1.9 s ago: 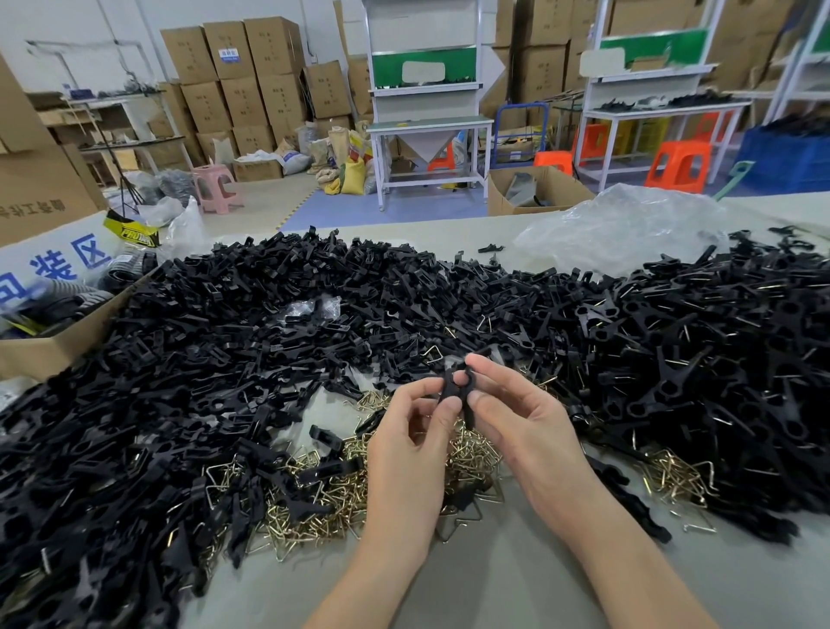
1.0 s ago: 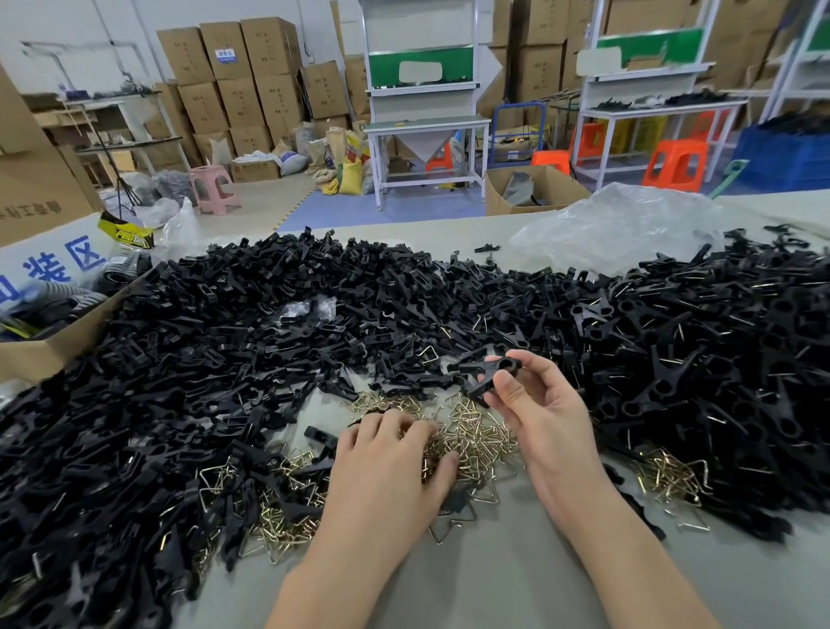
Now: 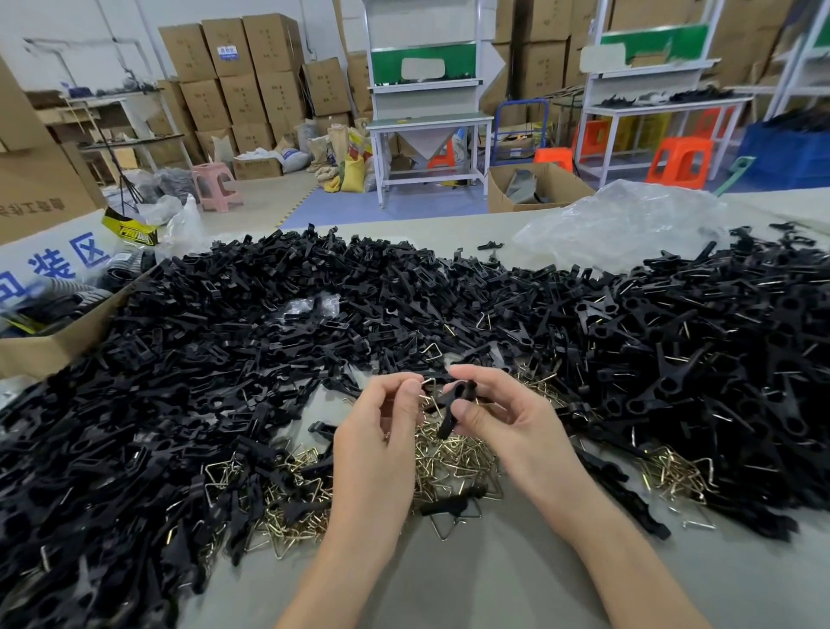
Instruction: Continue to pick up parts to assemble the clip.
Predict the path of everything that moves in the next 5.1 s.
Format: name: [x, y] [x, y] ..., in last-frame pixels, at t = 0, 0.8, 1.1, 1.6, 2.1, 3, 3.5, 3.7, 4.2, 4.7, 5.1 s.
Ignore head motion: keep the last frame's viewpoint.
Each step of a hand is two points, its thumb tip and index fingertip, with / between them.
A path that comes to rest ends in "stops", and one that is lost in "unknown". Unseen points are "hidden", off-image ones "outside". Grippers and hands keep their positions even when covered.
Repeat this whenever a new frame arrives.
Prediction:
black plastic clip: [456, 403] [456, 404] [463, 387] [454, 390] [456, 387] [456, 393] [450, 409] [440, 425] [432, 428] [421, 420] hidden
brass wire spring: [425, 394] [441, 397] [411, 385] [431, 394] [438, 392] [439, 398] hidden hidden hidden hidden hidden
left hand: [414, 380]/[428, 386] [439, 402]/[451, 389] [401, 384]/[412, 377] [422, 392]/[435, 405] [432, 391]/[446, 399] [432, 393]/[453, 394] [462, 399]/[482, 414] [460, 404]/[476, 432] [436, 382]/[430, 445] [444, 382]/[472, 449] [407, 405]/[402, 380]
right hand: [451, 406]/[448, 370] [448, 410]/[446, 382] [463, 399]/[467, 370] [457, 406]/[459, 373] [462, 403]/[462, 369] [470, 409]/[462, 367] [460, 408]/[438, 380] [441, 413]/[421, 387] [442, 421]/[411, 384] [428, 428]/[407, 410] [576, 340]/[536, 339]

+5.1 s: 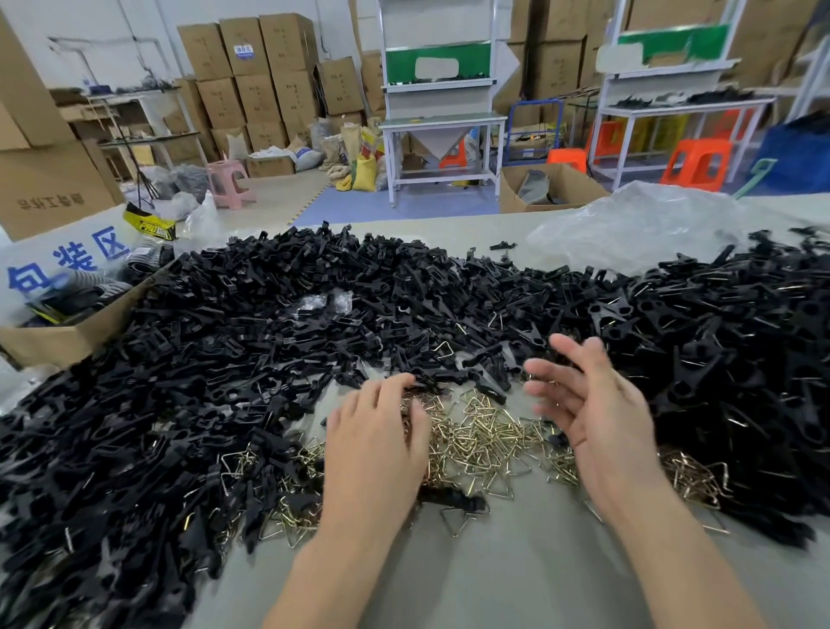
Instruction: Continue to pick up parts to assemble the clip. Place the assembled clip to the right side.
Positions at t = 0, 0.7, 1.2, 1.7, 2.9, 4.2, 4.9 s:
black plastic clip: hidden [434, 366] [439, 365] [462, 386] [496, 376] [477, 386] [476, 383]
black plastic clip half: hidden [390, 390] [373, 377] [441, 387] hidden hidden hidden
brass wire spring: hidden hidden hidden hidden hidden [452, 398] [430, 377]
left hand: [421, 401]/[416, 377] [395, 392]/[389, 389] [388, 376]/[380, 369] [444, 398]/[449, 381] [445, 428]/[439, 416] [449, 403]/[473, 376] [427, 380]/[437, 397]
right hand: [591, 341]/[550, 339] [421, 352]/[411, 347] [422, 364]/[428, 358] [462, 405]/[459, 363] [491, 382]/[506, 367] [493, 382]/[486, 368] [481, 393]/[482, 372]

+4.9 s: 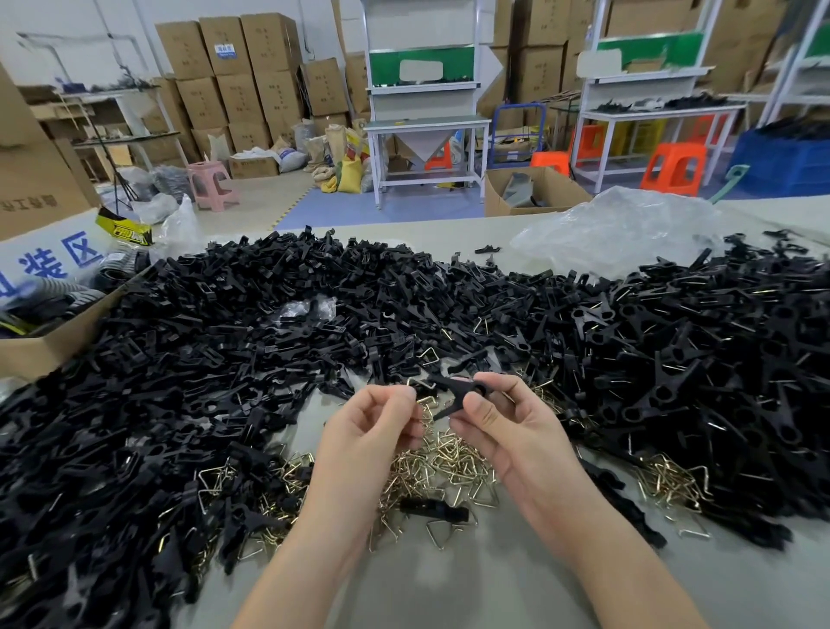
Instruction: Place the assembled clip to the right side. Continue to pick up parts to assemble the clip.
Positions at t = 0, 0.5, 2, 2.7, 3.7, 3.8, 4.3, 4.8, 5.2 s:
black plastic clip: [460, 393] [452, 396] [407, 432] [408, 424] hidden hidden hidden hidden hidden
left hand: [411, 390]/[421, 409] [420, 398]/[428, 412] [457, 404]/[443, 451] [424, 387]/[450, 459] [424, 391]/[425, 378] [414, 375]/[407, 356] [419, 347]/[399, 332] [389, 332]/[366, 342] [378, 322]/[349, 342]
right hand: [465, 403]/[467, 381] [458, 405]/[464, 384] [414, 451]/[402, 435] [414, 439]/[399, 424] [518, 365]/[492, 360] [506, 368]/[486, 358] [494, 386]/[478, 368] [486, 398]/[464, 379] [480, 404]/[458, 384]

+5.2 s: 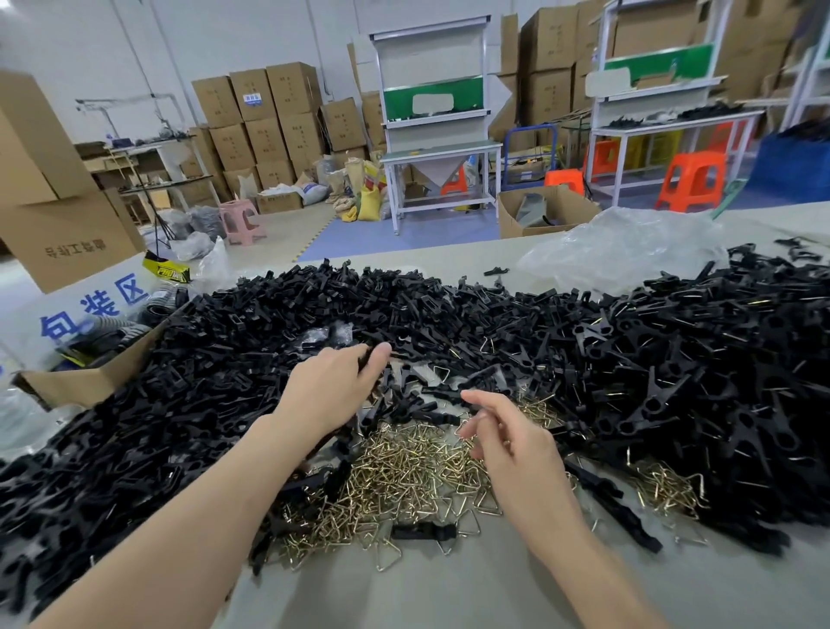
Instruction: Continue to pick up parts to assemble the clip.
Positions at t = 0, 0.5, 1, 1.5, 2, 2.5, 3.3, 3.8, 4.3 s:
black plastic clip: hidden hidden hidden [397, 357] [462, 405] [451, 409] [453, 417] [445, 427] [436, 424]
black plastic clip half: hidden hidden hidden hidden [372, 449] [420, 413] [414, 417] [418, 418] hidden
left hand: [386, 344]/[361, 363] [361, 344]/[359, 361] [355, 342]/[346, 381] [385, 357]/[410, 368] [324, 407]/[386, 405] [412, 406]/[423, 405] [427, 425]/[429, 405] [415, 422]/[421, 399] [424, 426]/[438, 403]
right hand: [479, 416]/[456, 398] [475, 419]/[453, 401] [476, 419]/[456, 394] [446, 412]/[429, 393] [462, 404]/[444, 403] [434, 423]/[439, 402] [446, 428]/[434, 407] [438, 438]/[436, 410] [431, 439]/[432, 405]

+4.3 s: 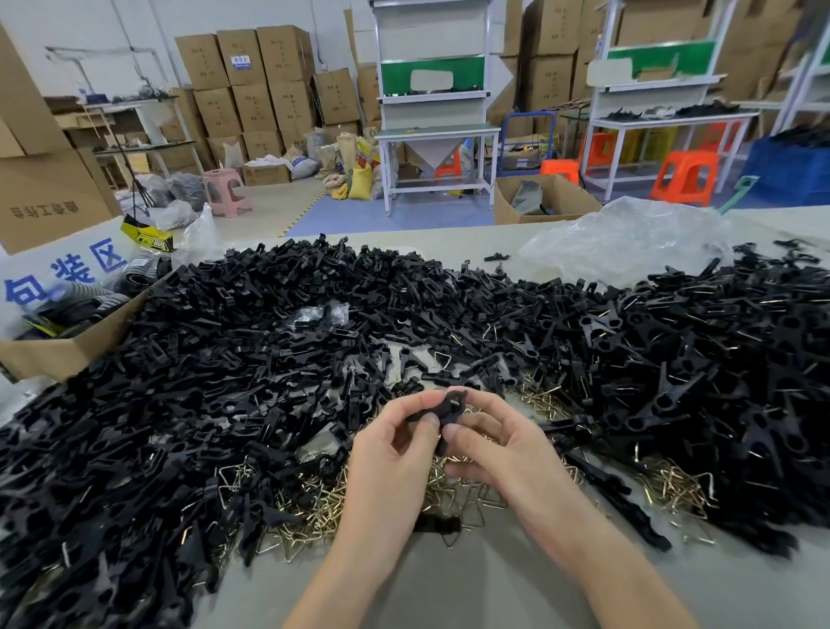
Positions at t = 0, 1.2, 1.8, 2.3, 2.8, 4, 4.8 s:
black plastic clip: [446, 414] [448, 415] [484, 392] [476, 390] [448, 403] [471, 388] [476, 382]
brass wire spring: hidden hidden hidden hidden [429, 426] [464, 434] [435, 413]
left hand: [432, 416]/[450, 392] [438, 421]/[451, 401] [443, 449]/[433, 429] [408, 409]/[421, 404] [418, 404]/[427, 398] [462, 437]/[466, 425] [428, 415]/[430, 413]
right hand: [439, 429]/[441, 394] [447, 428]/[454, 375] [483, 406]/[493, 387] [474, 406]/[486, 383] [455, 415]/[450, 395] [484, 395]/[479, 376] [490, 396]/[483, 376]

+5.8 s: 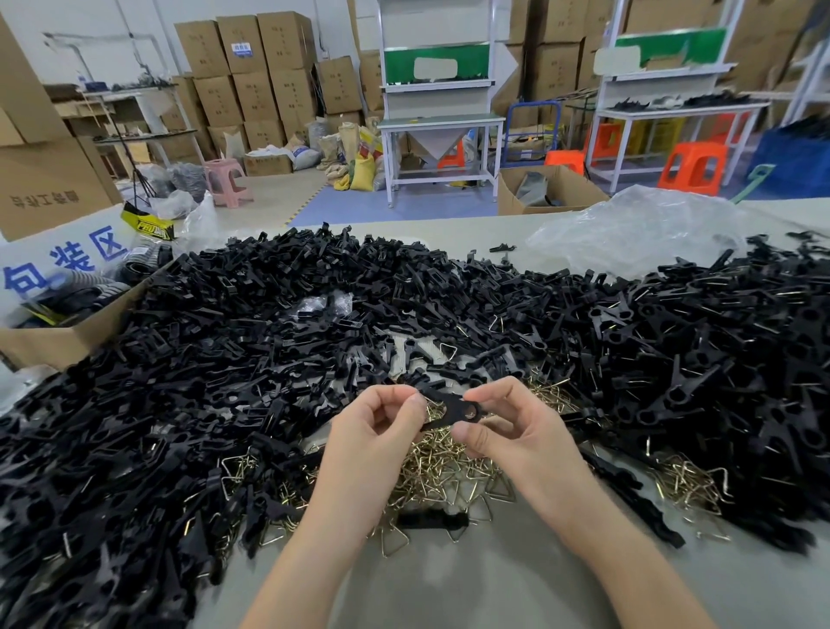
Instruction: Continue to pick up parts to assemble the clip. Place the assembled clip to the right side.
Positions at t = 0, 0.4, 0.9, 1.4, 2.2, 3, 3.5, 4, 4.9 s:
black plastic clip: [449, 409] [447, 415] [424, 436] [423, 429] [424, 424] [521, 375] hidden hidden hidden
black plastic clip half: hidden hidden hidden hidden hidden hidden hidden [412, 382] [395, 368]
black plastic clip half: hidden hidden hidden hidden hidden hidden hidden [433, 389] [499, 391]
left hand: [421, 397]/[424, 400] [458, 411]/[454, 419] [472, 408]/[455, 473] [454, 398]/[453, 461] [451, 395]/[457, 472] [413, 416]/[408, 396] [409, 413]/[408, 393] [413, 388]/[417, 363] [397, 386]/[386, 344]
right hand: [451, 431]/[461, 404] [454, 432]/[454, 402] [441, 441]/[415, 419] [436, 439]/[409, 417] [428, 451]/[411, 424] [512, 377]/[512, 371] [511, 307]/[509, 293] [427, 389]/[425, 372] [500, 388]/[484, 372]

